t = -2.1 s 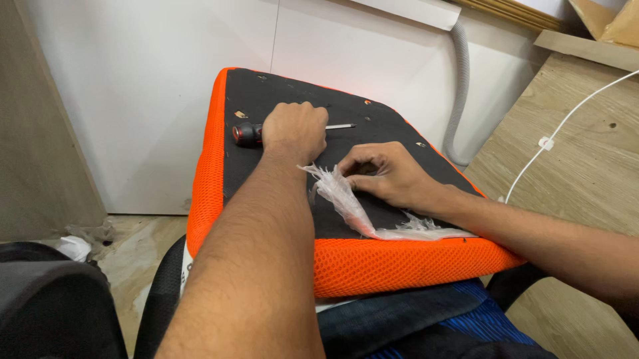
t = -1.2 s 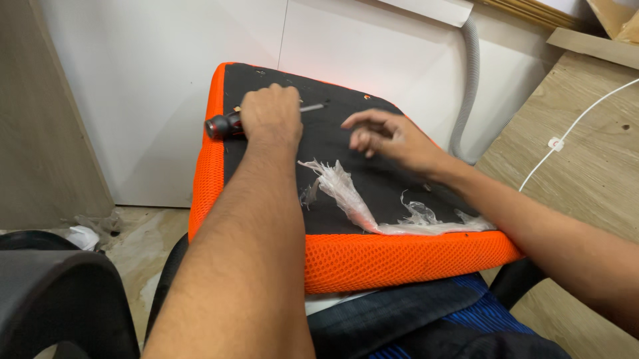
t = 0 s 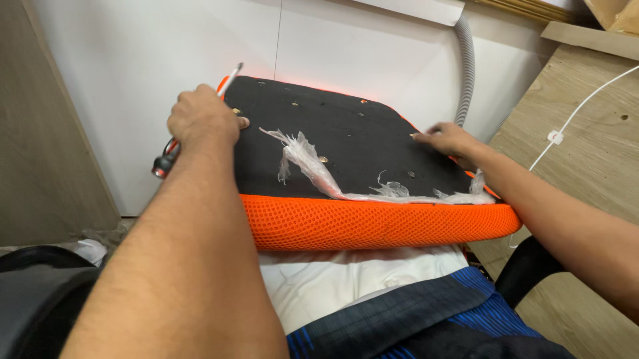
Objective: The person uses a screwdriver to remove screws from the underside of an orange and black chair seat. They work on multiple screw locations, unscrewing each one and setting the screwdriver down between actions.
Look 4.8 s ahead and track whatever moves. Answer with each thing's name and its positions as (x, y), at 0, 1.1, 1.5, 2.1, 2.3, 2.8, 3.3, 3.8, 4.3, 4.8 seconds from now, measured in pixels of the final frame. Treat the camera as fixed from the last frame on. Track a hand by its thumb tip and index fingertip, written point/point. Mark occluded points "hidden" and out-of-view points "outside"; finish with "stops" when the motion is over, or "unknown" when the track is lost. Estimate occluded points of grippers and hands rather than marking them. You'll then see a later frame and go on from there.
orange and black chair seat: (344, 163) (326, 155) stops
red and black screwdriver: (198, 122) (277, 129) (276, 129) (277, 129) (282, 114) (311, 105) (344, 83) (346, 74) (350, 76) (343, 75)
left hand: (237, 125)/(212, 116) (296, 142)/(296, 123) (297, 145)/(298, 123) (300, 141)/(298, 124) (313, 137)/(310, 124) (308, 91)/(293, 64) (308, 132)/(305, 128) (309, 131)/(308, 123) (315, 139)/(318, 134) (322, 143)/(321, 141)
right hand: (409, 135)/(421, 138) (326, 162)/(321, 154) (323, 163)/(322, 160) (322, 150)/(319, 146) (343, 111)/(338, 86) (344, 123)/(340, 130) (333, 121)/(333, 119) (331, 122)/(330, 119) (329, 131)/(332, 129) (322, 130)/(329, 123)

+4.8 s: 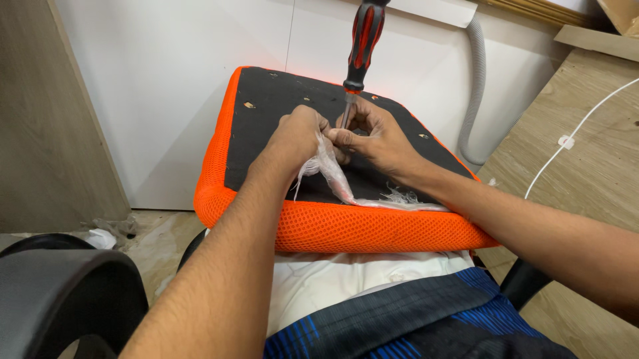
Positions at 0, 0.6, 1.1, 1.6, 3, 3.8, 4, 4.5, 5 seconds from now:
red and black screwdriver: (354, 80) (354, 80) (353, 80) (357, 77) (366, 74) (361, 75) (357, 76) (355, 78) (366, 79)
left hand: (331, 147)/(330, 144) (345, 159)/(336, 147) (346, 152)/(346, 146) (341, 153)/(344, 151) (346, 141)/(346, 142) (344, 144)/(347, 145) (340, 146)/(344, 148) (339, 149)/(344, 149) (340, 154)/(346, 153)
right hand: (332, 134)/(339, 127) (343, 119)/(344, 118) (344, 116)/(338, 119) (363, 91)/(340, 83) (357, 83)/(353, 80) (351, 85)/(354, 83) (359, 90)/(343, 86) (361, 89)/(340, 86) (366, 82)/(339, 83)

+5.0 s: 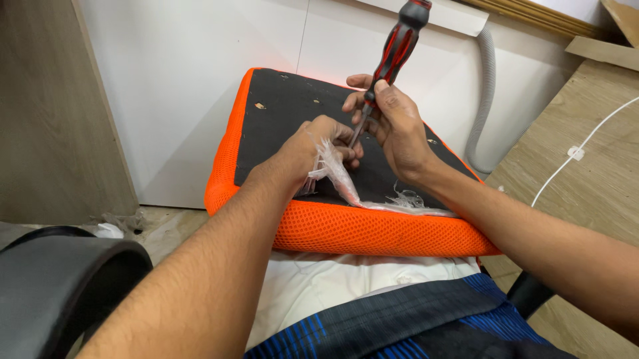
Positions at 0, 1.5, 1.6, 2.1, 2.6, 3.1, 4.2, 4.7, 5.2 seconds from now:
left hand: (351, 156)/(357, 156) (353, 159)/(353, 152) (350, 158)/(351, 153) (350, 153)/(349, 151) (350, 158)/(347, 155) (351, 154)/(350, 148) (353, 171)/(349, 155) (357, 183)/(349, 160) (350, 159)/(347, 159)
right hand: (380, 86)/(353, 86) (364, 93)/(358, 91) (364, 92)/(366, 88) (363, 92)/(364, 88) (361, 95)/(367, 83) (361, 93)/(362, 86) (367, 98)/(355, 93) stops

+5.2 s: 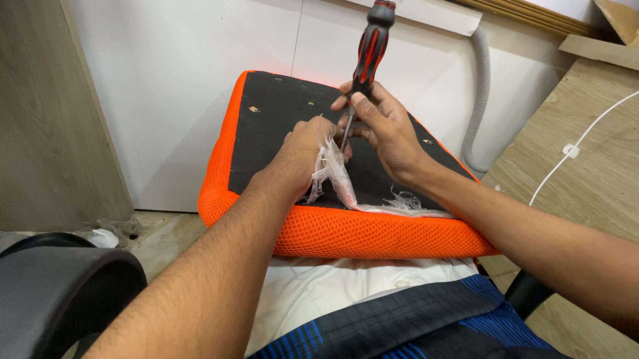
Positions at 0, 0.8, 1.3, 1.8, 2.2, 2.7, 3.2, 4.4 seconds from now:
left hand: (344, 161)/(341, 161) (350, 164)/(346, 157) (349, 163)/(347, 155) (347, 158)/(345, 155) (348, 156)/(349, 158) (350, 156)/(349, 158) (350, 152)/(348, 152) (350, 147)/(346, 150)
right hand: (358, 100)/(347, 95) (350, 101)/(356, 90) (352, 102)/(357, 93) (351, 104)/(360, 93) (360, 98)/(347, 99) (373, 93)/(348, 97) (363, 97)/(348, 96) (357, 97)/(352, 94)

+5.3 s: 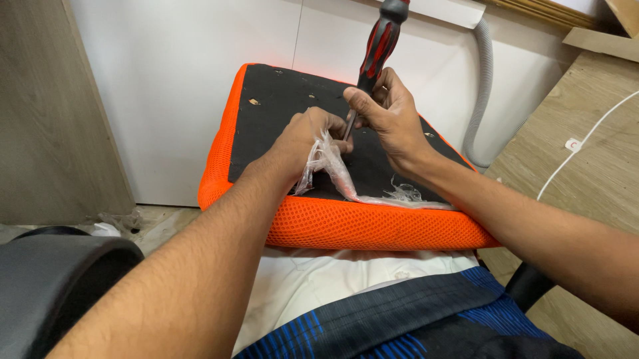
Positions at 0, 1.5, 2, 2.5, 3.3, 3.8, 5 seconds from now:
orange and black chair seat: (339, 157) (346, 156) (351, 156) (324, 145) (356, 164) stops
red and black screwdriver: (368, 77) (452, 144) (456, 150) (459, 146) (504, 122) (506, 74) (496, 81)
left hand: (350, 151)/(344, 146) (268, 128)/(228, 106) (259, 116)/(220, 101) (325, 111)/(302, 92) (485, 157)/(465, 143) (482, 155)/(463, 139) (474, 145)/(465, 131)
right hand: (352, 92)/(361, 87) (436, 128)/(440, 141) (438, 130)/(444, 146) (446, 123)/(449, 138) (510, 102)/(494, 116) (492, 75)/(493, 66) (484, 82)/(484, 79)

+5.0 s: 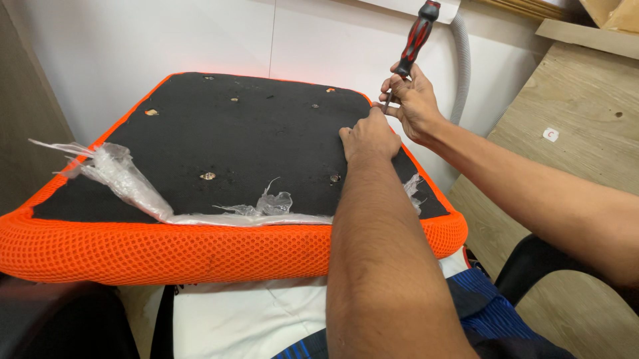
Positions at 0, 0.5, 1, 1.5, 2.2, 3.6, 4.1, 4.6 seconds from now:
red and black screwdriver: (402, 72) (398, 60) (398, 67) (399, 64) (401, 69) (406, 66) (403, 67) (397, 59)
left hand: (389, 138)/(382, 124) (388, 142)/(388, 142) (392, 141)/(390, 144) (390, 145)/(390, 142) (388, 144)/(391, 144) (388, 147)/(389, 149) stops
right hand: (390, 74)/(392, 70) (392, 62)/(391, 59) (386, 46)/(390, 72) (386, 57)/(393, 70) (388, 72)/(390, 68) (394, 51)/(400, 61) (408, 35)/(405, 50) (386, 31)/(392, 45)

